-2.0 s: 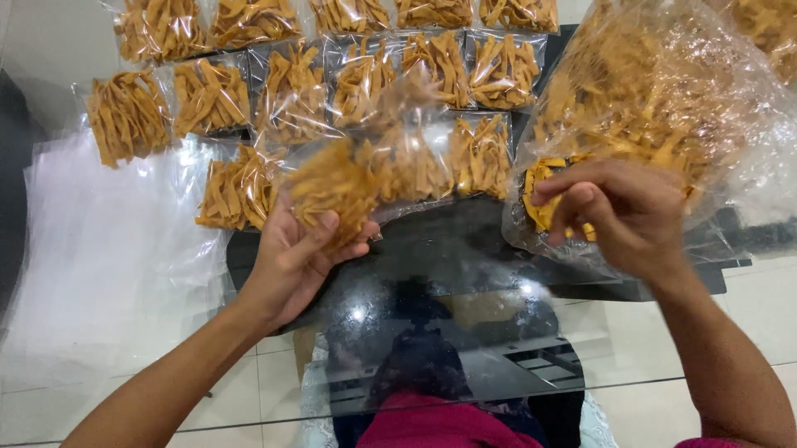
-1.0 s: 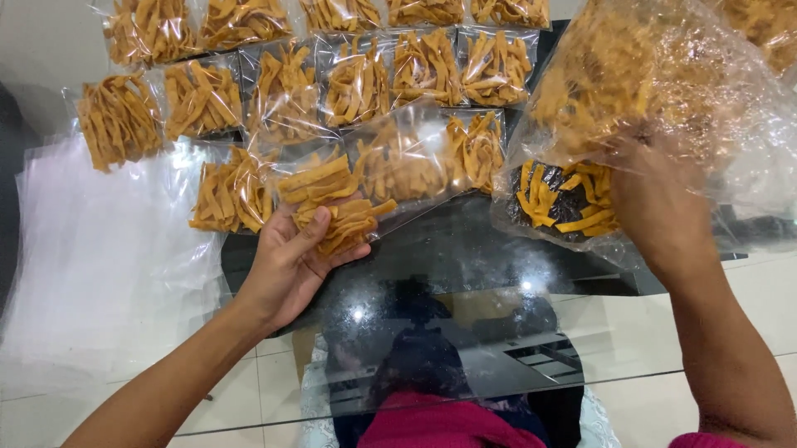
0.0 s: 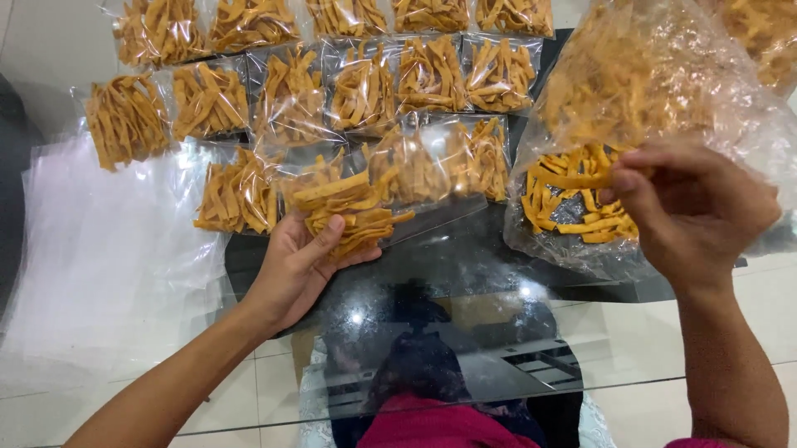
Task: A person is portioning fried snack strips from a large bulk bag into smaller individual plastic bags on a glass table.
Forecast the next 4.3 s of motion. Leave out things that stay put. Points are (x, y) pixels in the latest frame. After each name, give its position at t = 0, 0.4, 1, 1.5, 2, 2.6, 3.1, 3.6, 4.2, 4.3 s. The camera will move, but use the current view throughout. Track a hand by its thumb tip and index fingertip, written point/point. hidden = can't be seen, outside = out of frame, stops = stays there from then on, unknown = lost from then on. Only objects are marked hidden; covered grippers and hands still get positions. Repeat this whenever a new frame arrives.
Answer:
small clear bag of snack strips: (365, 204) (367, 207) (369, 208) (385, 225) (384, 221) (404, 255) (410, 258) (367, 208) stops
filled clear snack packet: (311, 178) (311, 178) (311, 178) (311, 178) (311, 178) (311, 178) (316, 206) (312, 189) stops
fried snack strip: hidden hidden (624, 182) (503, 198) (538, 199) (462, 210) (416, 233) hidden hidden hidden
left hand: (339, 222)/(346, 194) (341, 224)/(349, 197) (341, 226)/(349, 198) (352, 236)/(366, 208) (348, 231)/(366, 206) (372, 263)/(383, 212) (379, 283)/(391, 230) (342, 231)/(359, 194) (340, 227)/(342, 186) (340, 229)/(341, 186)
right hand: (609, 173)/(624, 159) (622, 149)/(621, 125) (602, 164)/(599, 155) (512, 223)/(520, 203) (572, 200)/(574, 194) (491, 232)/(498, 224) (486, 259)/(455, 234) (589, 181)/(594, 167) (599, 176)/(589, 166) (592, 168)/(590, 153)

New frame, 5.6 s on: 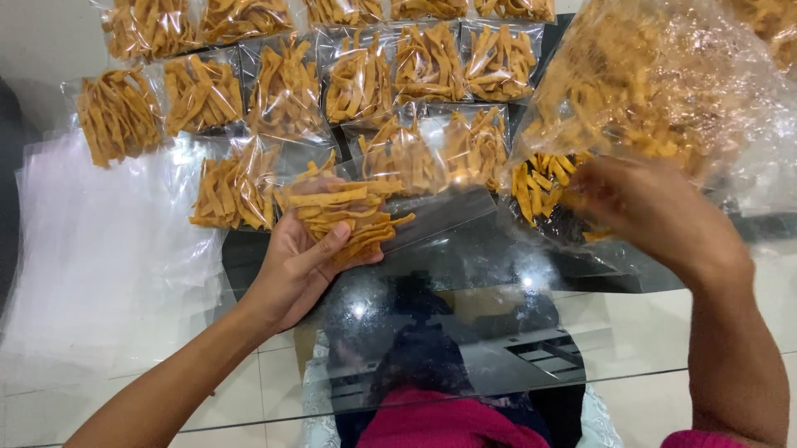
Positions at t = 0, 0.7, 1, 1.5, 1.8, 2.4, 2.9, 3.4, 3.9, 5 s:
small clear bag of snack strips: (370, 214) (387, 232) (398, 240) (410, 251) (361, 201) (370, 209) (380, 219) (413, 249) (333, 175) (360, 198)
filled clear snack packet: (309, 178) (309, 178) (309, 178) (307, 208) (305, 204) (302, 200) (300, 196) (303, 222) (348, 257) (339, 280)
fried snack strip: hidden (553, 198) (483, 218) (434, 219) hidden hidden hidden hidden hidden hidden
fried snack strip: hidden hidden hidden hidden hidden (597, 177) (518, 203) (444, 222) hidden hidden
left hand: (343, 229)/(346, 187) (357, 245)/(360, 202) (365, 256)/(370, 211) (373, 268)/(387, 216) (340, 234)/(343, 174) (343, 234)/(342, 178) (354, 247)/(353, 189) (375, 275)/(387, 215) (300, 212)/(323, 181) (324, 222)/(328, 189)
right hand: (583, 211)/(577, 186) (590, 207)/(592, 189) (516, 226)/(516, 208) (483, 236)/(475, 214) (547, 202)/(539, 190) (622, 179)/(615, 168) (559, 210)/(570, 202) (481, 217)/(509, 217) (605, 191)/(587, 182) (619, 168)/(618, 136)

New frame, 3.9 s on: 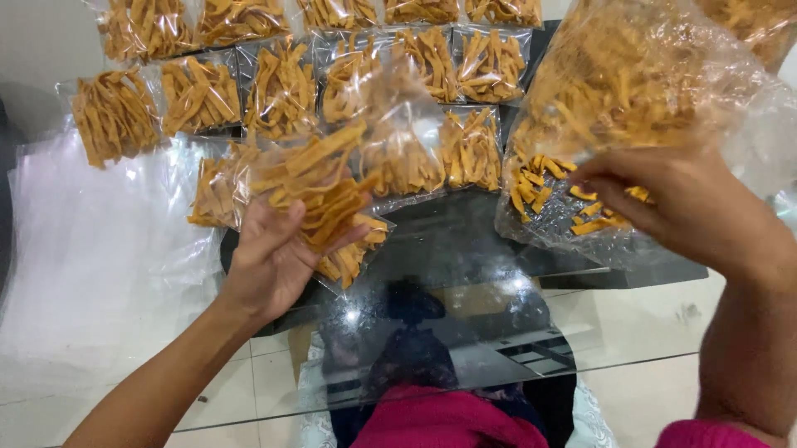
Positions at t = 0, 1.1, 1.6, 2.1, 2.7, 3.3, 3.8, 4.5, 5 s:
small clear bag of snack strips: (334, 172) (359, 195) (357, 194) (360, 196) (364, 201) (374, 215) (384, 228) (386, 226) (384, 220)
filled clear snack packet: (350, 251) (342, 274) stops
long curved fried snack strip: hidden hidden hidden hidden (548, 165) (434, 217) (455, 239) (478, 239) (447, 225)
left hand: (302, 208)/(324, 178) (325, 219)/(328, 187) (327, 218)/(326, 188) (326, 217)/(330, 177) (327, 222)/(329, 176) (331, 225)/(339, 193) (340, 230)/(351, 195) (343, 228)/(354, 193) (339, 224)/(351, 183)
right hand: (594, 187)/(576, 179) (606, 165)/(604, 135) (577, 161)/(589, 140) (615, 155)/(610, 135) (612, 147)/(627, 146) (487, 197)/(491, 179) (489, 220)/(491, 201) (508, 199)/(511, 188) (483, 192)/(492, 185)

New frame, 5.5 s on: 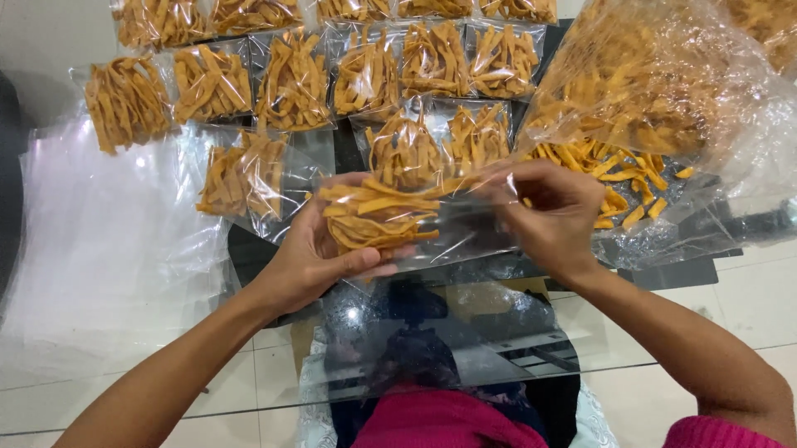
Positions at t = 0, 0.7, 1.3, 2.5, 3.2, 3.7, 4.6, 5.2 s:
small clear bag of snack strips: (405, 217) (394, 225) (381, 209) (386, 204) (405, 222) (388, 210) (381, 207) (415, 227)
long curved fried snack strip: (426, 193) (387, 207) hidden hidden hidden hidden hidden hidden
fried snack strip: hidden hidden hidden (506, 173) (423, 257) (396, 233) (394, 230) (422, 260)
left hand: (374, 257)/(372, 182) (364, 237)/(374, 188) (351, 223)/(354, 161) (360, 240)/(354, 173) (373, 250)/(374, 185) (362, 234)/(357, 182) (352, 228)/(349, 183) (378, 268)/(382, 192)
right hand: (492, 186)/(496, 180) (457, 238)/(424, 209) (589, 191)/(594, 171) (540, 172)/(544, 165) (462, 271)/(440, 256) (499, 210)/(503, 206) (591, 167)/(585, 169) (476, 213)/(488, 199)

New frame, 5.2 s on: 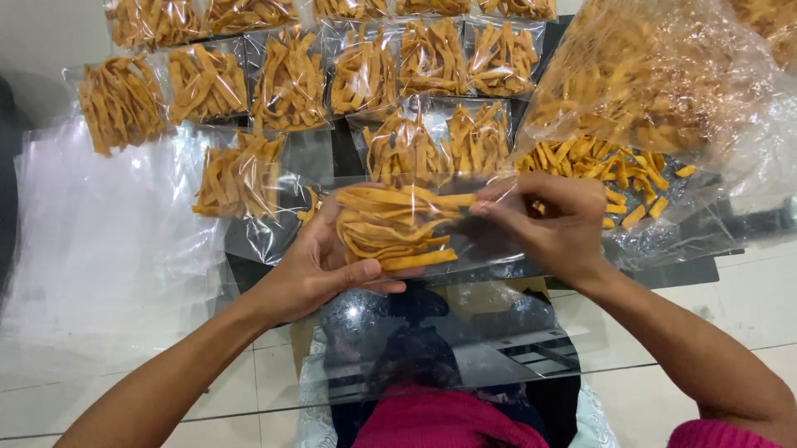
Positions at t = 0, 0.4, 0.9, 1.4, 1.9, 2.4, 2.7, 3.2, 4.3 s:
small clear bag of snack strips: (413, 227) (403, 228) (383, 201) (381, 202) (383, 204) (397, 219) (403, 220) (400, 222) (390, 209)
fried snack strip: (421, 260) (419, 256) (404, 225) (404, 226) (405, 228) (414, 247) (415, 248) hidden hidden
fried snack strip: (446, 200) (387, 197) hidden hidden hidden hidden hidden hidden hidden
fried snack strip: hidden hidden hidden hidden (540, 201) (460, 226) (455, 246) hidden hidden
left hand: (376, 268)/(380, 191) (377, 267)/(381, 191) (361, 242)/(360, 189) (360, 241)/(358, 178) (361, 244)/(356, 173) (368, 257)/(373, 181) (373, 256)/(375, 180) (371, 254)/(368, 182) (364, 246)/(355, 173)
right hand: (475, 212)/(488, 198) (483, 228)/(446, 207) (591, 175)/(588, 174) (570, 145)/(579, 148) (575, 201)/(570, 197) (497, 226)/(488, 210) (490, 243)/(480, 231) (498, 245)/(466, 234) (582, 183)/(567, 164)

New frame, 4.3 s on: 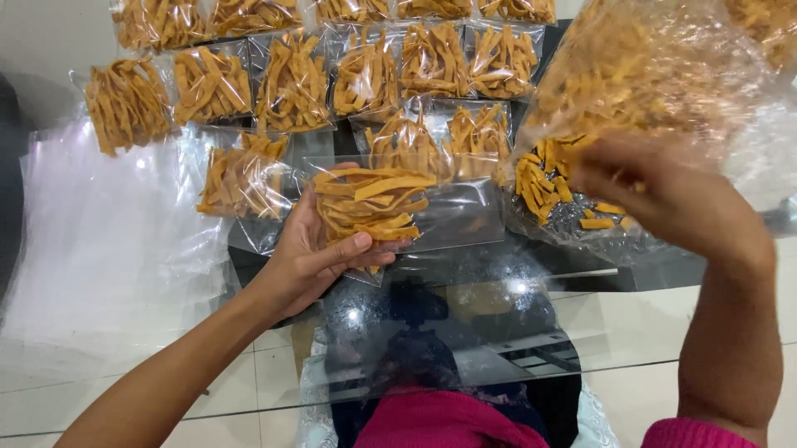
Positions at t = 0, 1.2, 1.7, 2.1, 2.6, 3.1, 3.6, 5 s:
small clear bag of snack strips: (392, 207) (405, 217) (419, 245) (412, 245) (403, 241) (398, 235) (400, 236) (389, 227)
fried snack strip: hidden (451, 185) (439, 204) (420, 212) (393, 205) hidden hidden hidden
left hand: (366, 242)/(358, 171) (369, 252)/(376, 185) (379, 260)/(399, 209) (374, 257)/(394, 223) (375, 250)/(390, 221) (372, 239)/(385, 220) (383, 249)/(397, 214) (373, 231)/(394, 201)
right hand: (581, 181)/(566, 162) (494, 201)/(505, 186) (482, 215)/(485, 201) (481, 225)/(466, 212) (480, 232)/(441, 201) (543, 244)/(452, 264) (531, 243)/(448, 238) (595, 155)/(613, 173)

